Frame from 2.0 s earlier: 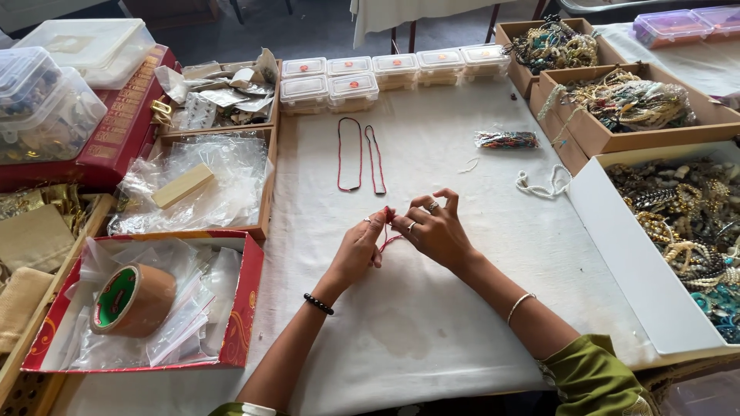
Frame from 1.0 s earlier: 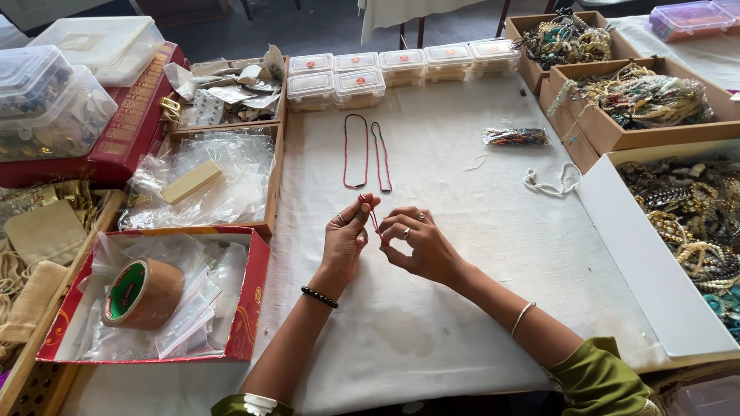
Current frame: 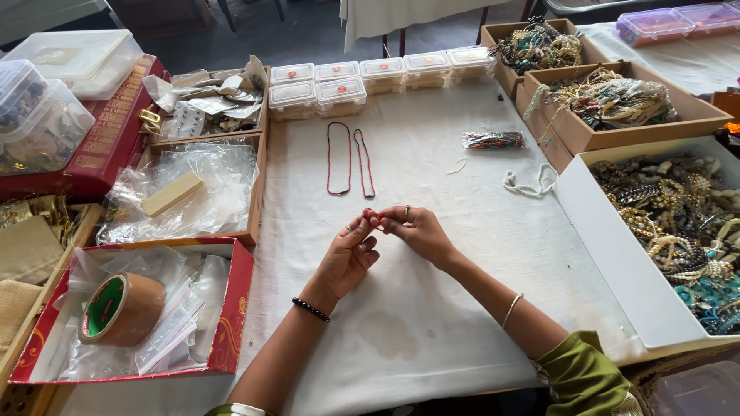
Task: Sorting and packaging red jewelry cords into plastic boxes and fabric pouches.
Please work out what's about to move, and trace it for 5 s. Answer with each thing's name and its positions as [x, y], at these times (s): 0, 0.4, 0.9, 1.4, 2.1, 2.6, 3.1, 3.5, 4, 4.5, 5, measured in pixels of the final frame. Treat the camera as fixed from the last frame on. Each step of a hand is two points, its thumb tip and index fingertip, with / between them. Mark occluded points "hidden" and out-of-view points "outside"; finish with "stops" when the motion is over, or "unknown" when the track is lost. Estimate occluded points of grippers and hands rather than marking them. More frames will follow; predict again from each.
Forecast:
red beaded cord: [371, 215] [369, 212] [369, 224] [373, 227] [370, 226] [371, 224] [372, 227] [370, 228] [368, 247] [371, 257] [364, 263]
small clear zip bag: hidden hidden hidden hidden hidden hidden hidden hidden [281, 218] [355, 240] [354, 244]
left hand: [367, 221]/[375, 216] [365, 220]/[370, 207] [375, 232]/[373, 220] [377, 243]/[379, 233] [375, 235]/[365, 221] [332, 232]/[328, 216] [196, 329]/[178, 307] [153, 335]/[150, 331] [295, 241]/[293, 231] [362, 249]/[342, 247] [357, 251]/[340, 246]
right hand: [384, 220]/[376, 213] [376, 226]/[379, 208] [380, 237]/[376, 228] [384, 243]/[366, 217] [377, 228]/[374, 221] [379, 221]/[375, 219] [380, 227]/[377, 222] [377, 229]/[374, 223] [373, 245]/[371, 236] [377, 260]/[358, 241] [372, 266]/[357, 248]

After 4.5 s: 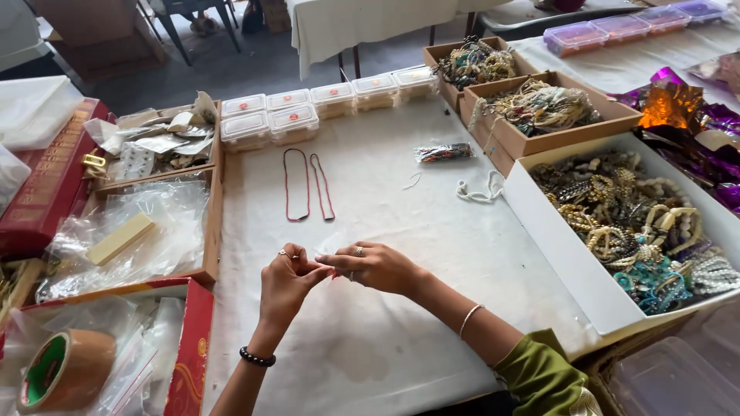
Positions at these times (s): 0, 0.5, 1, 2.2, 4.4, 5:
small clear zip bag: [317, 258] [315, 262] [320, 253] [334, 275] [332, 242] [343, 264]
left hand: [325, 266]/[305, 266] [319, 268]/[302, 266] [315, 259]/[315, 254] [338, 304]/[346, 252] outside [347, 286]/[343, 238]
right hand: [340, 275]/[319, 259] [335, 281]/[317, 265] [339, 270]/[323, 255] [351, 277]/[359, 276] [342, 274]/[345, 268] [347, 269]/[337, 261]

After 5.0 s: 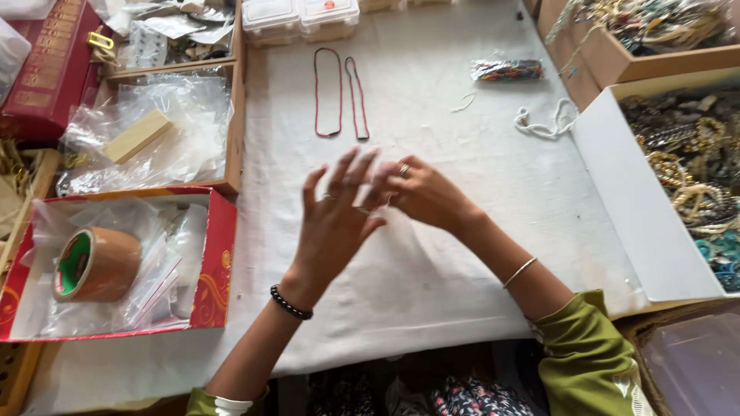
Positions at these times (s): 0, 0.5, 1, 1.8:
red beaded cord: hidden hidden [386, 215] [373, 187]
left hand: [383, 223]/[385, 169] [381, 230]/[369, 175] [377, 214]/[367, 171] [380, 207]/[368, 177]
right hand: [383, 202]/[373, 192] [389, 211]/[376, 200] [390, 211]/[382, 200] [380, 186]/[378, 177]

